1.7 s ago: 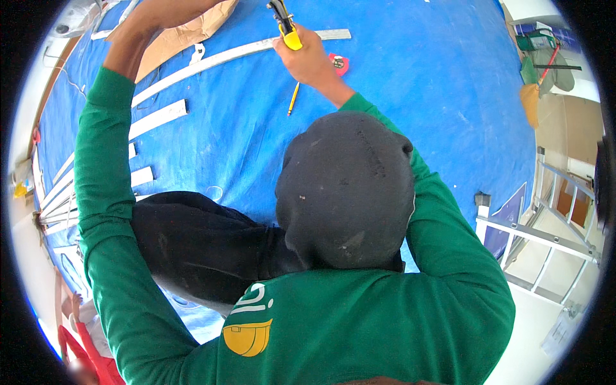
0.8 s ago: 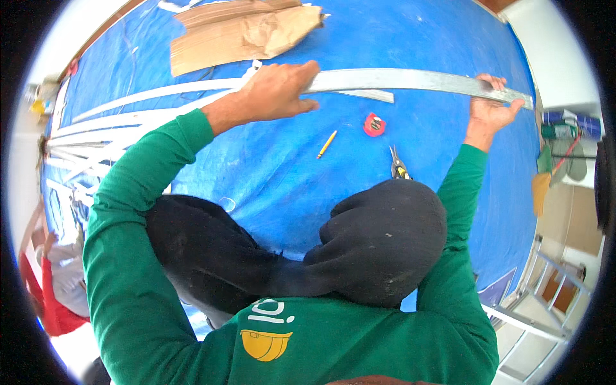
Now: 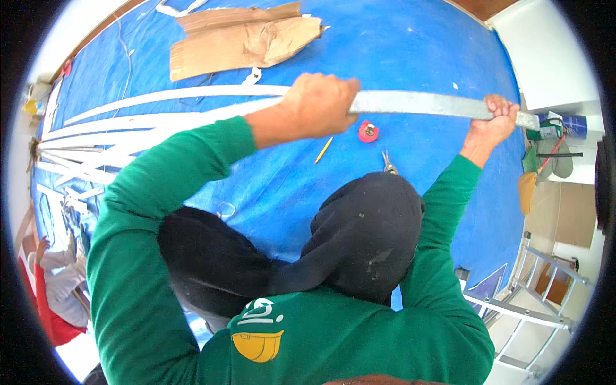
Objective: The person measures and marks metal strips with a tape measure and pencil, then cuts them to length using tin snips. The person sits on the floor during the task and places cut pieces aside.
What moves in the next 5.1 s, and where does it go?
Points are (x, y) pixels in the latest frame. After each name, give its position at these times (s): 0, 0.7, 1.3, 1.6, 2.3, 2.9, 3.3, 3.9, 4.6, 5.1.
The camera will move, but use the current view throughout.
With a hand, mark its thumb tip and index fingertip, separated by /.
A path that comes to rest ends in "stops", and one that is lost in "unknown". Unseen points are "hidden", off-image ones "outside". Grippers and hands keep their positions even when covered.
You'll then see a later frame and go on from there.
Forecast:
long metal strip: (289, 104) (231, 119) (162, 159) (227, 155) (163, 164) (259, 162) (225, 162) (243, 166) (226, 159) (235, 173)
left hand: (336, 120)/(331, 103) (188, 112)/(171, 107) (155, 165)/(180, 147) (163, 163)/(186, 157) (168, 155)/(192, 152) (173, 167)/(195, 163) (176, 156)/(198, 157) (178, 166)/(202, 167) (177, 161)/(200, 154) (205, 160)/(218, 161)
right hand: (520, 106)/(510, 110) outside (208, 155)/(221, 141) (465, 47)/(438, 41) (219, 161)/(230, 144) (468, 84)/(446, 78) (232, 154)/(242, 143) (477, 99)/(466, 90) (462, 160)/(467, 160) (312, 103)/(317, 96)

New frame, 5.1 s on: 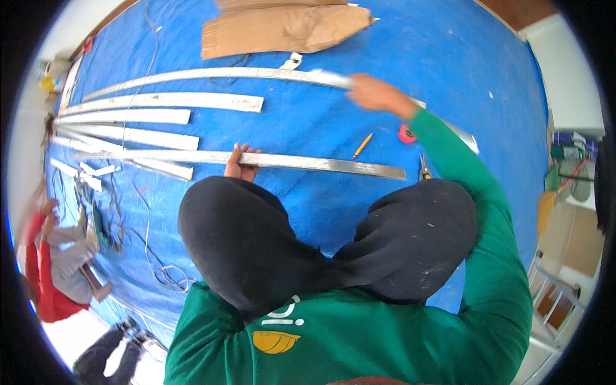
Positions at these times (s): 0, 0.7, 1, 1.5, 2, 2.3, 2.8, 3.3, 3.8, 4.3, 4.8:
yellow-handled tin snips: (424, 170) (424, 170) (424, 170) (428, 180) (431, 187) (412, 141) (388, 147) (429, 159) (428, 143) (407, 180) (416, 153)
red tape measure: (407, 135) (407, 135) (407, 135) (407, 135) (407, 135) (407, 135) (407, 135) (406, 137) (406, 133) (377, 185) (387, 157)
yellow pencil: (363, 145) (363, 145) (363, 145) (363, 145) (363, 145) (363, 145) (350, 150) hidden hidden hidden hidden
long metal strip: (265, 160) (272, 164) (282, 149) (295, 156) (277, 177) (262, 180) (264, 178) (269, 181) (219, 150) (227, 139) (217, 131)
long metal strip: (260, 72) (256, 75) (251, 65) (298, 154) (269, 173) (264, 181) (268, 181) (278, 183) (231, 163) (238, 146) (229, 139)
short metal strip offcut: (399, 99) (236, 129) stops
left hand: (234, 144)/(247, 146) (248, 151)/(252, 155) (236, 139)/(242, 134) (230, 133)/(248, 125) (234, 148)/(241, 150) (235, 154)/(244, 161) (237, 156)/(249, 161) (243, 158)/(254, 156) (255, 149)/(260, 150) (258, 136)/(267, 129) (178, 169)/(204, 126)
right hand: (354, 95)/(359, 89) (379, 102)/(383, 86) (384, 91)/(385, 77) (409, 161)/(414, 145) (427, 181)/(437, 174) (386, 150)/(382, 140) (357, 149)/(358, 145) (400, 138)/(412, 123) (402, 138)/(410, 128) (369, 188)/(368, 150) (374, 150)/(377, 156)

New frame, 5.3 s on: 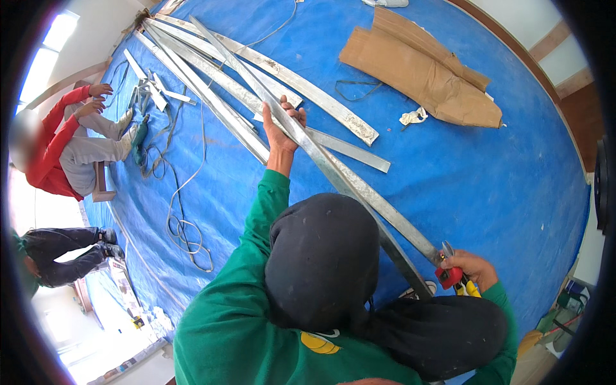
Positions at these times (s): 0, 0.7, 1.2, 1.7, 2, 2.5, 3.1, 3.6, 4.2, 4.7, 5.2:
yellow-handled tin snips: (461, 275) (567, 234) hidden hidden hidden hidden hidden hidden hidden hidden hidden
red tape measure: (449, 276) (561, 222) hidden hidden hidden hidden hidden hidden hidden hidden hidden
long metal strip: (308, 144) (360, 87) (526, 98) hidden hidden hidden hidden hidden hidden hidden hidden
long metal strip: (322, 156) (360, 89) (521, 97) hidden hidden hidden hidden hidden hidden hidden hidden
left hand: (262, 104)/(284, 98) (327, 38)/(321, 47) outside/(457, 11) unknown
right hand: (442, 263)/(438, 260) (553, 220)/(546, 186) unknown

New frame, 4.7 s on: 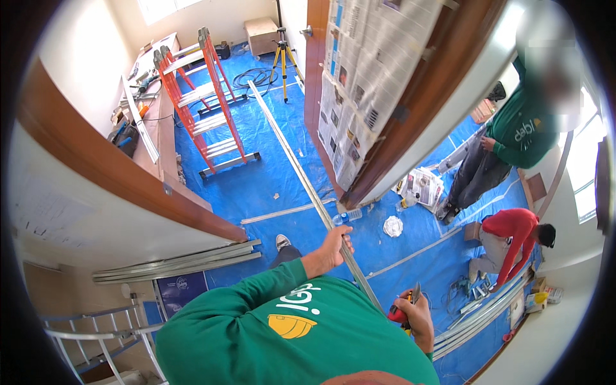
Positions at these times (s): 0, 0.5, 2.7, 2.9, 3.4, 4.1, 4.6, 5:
yellow-handled tin snips: (412, 308) (368, 215) outside outside outside outside (199, 18) (178, 37)
red tape measure: (398, 310) (353, 224) outside outside outside outside (194, 20) (174, 40)
long metal strip: (318, 204) (280, 127) (257, 28) (258, 22) outside (181, 3) (177, 8) (174, 9)
long metal strip: (318, 206) (285, 137) (260, 34) (261, 27) hidden hidden hidden hidden
left hand: (351, 227)/(344, 234) (309, 149)/(304, 155) (245, 29)/(244, 30) (244, 25)/(244, 26) (228, 9)/(229, 8) (180, 9)/(181, 10) (178, 19)/(182, 17) (179, 21)/(184, 19)
right hand: (397, 301)/(402, 296) (353, 213)/(357, 213) (251, 0)/outside outside unknown

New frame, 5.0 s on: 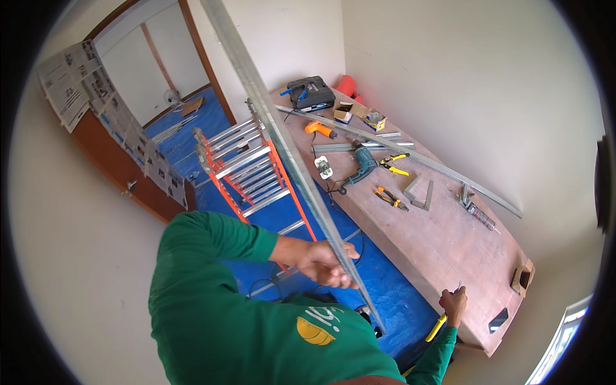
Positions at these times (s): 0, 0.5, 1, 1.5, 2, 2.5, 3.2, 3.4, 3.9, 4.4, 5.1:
yellow-handled tin snips: (443, 316) (451, 298) (448, 266) (435, 264) (434, 253) (458, 214) hidden hidden hidden hidden hidden
long metal strip: (308, 193) (250, 234) (268, 222) (262, 214) (255, 218) stops
left hand: (357, 256)/(356, 284) (261, 243)/(303, 253) (271, 201)/(272, 205) (274, 204)/(271, 204) (288, 290)/(288, 290) (303, 337)/(293, 333) (331, 250)/(324, 245) (337, 249)/(330, 244) (355, 266)/(348, 261) (368, 299)/(362, 294) (386, 289)/(380, 285)
right hand: (448, 292)/(456, 293) (450, 273)/(459, 272) (430, 252)/(441, 239) (422, 251)/(432, 241) (421, 252)/(429, 243) (440, 232)/(438, 221) (421, 224)/(422, 217) (416, 220)/(417, 212) (412, 213)/(414, 206) (415, 212)/(417, 206) (419, 214)/(421, 208)

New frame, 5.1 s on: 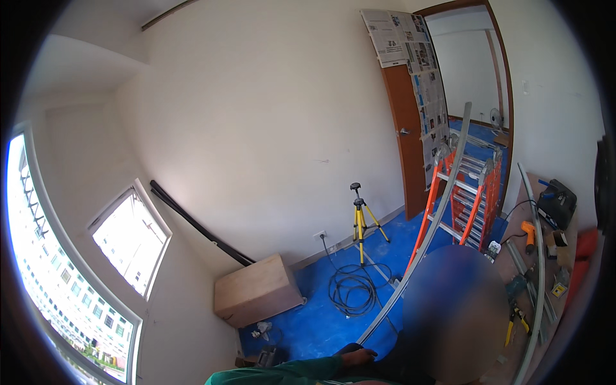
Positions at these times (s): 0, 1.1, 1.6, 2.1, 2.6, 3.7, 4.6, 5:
long metal strip: (427, 239) (427, 239) (418, 260) (426, 273) (419, 287) (384, 279) (406, 265) (408, 252)
left hand: (375, 358)/(381, 354) (379, 359)/(384, 356) (386, 332)/(379, 327) (412, 296)/(404, 288) (408, 291)/(406, 286) (359, 295)/(360, 285) (366, 294)/(366, 284) (360, 286)/(364, 277)
right hand: (459, 384)/outside (453, 355)/(464, 348) (404, 345)/(410, 344) (412, 346)/(417, 346) (413, 344)/(417, 344) (412, 346)/(416, 346) (406, 346)/(411, 345) (409, 343)/(414, 340)

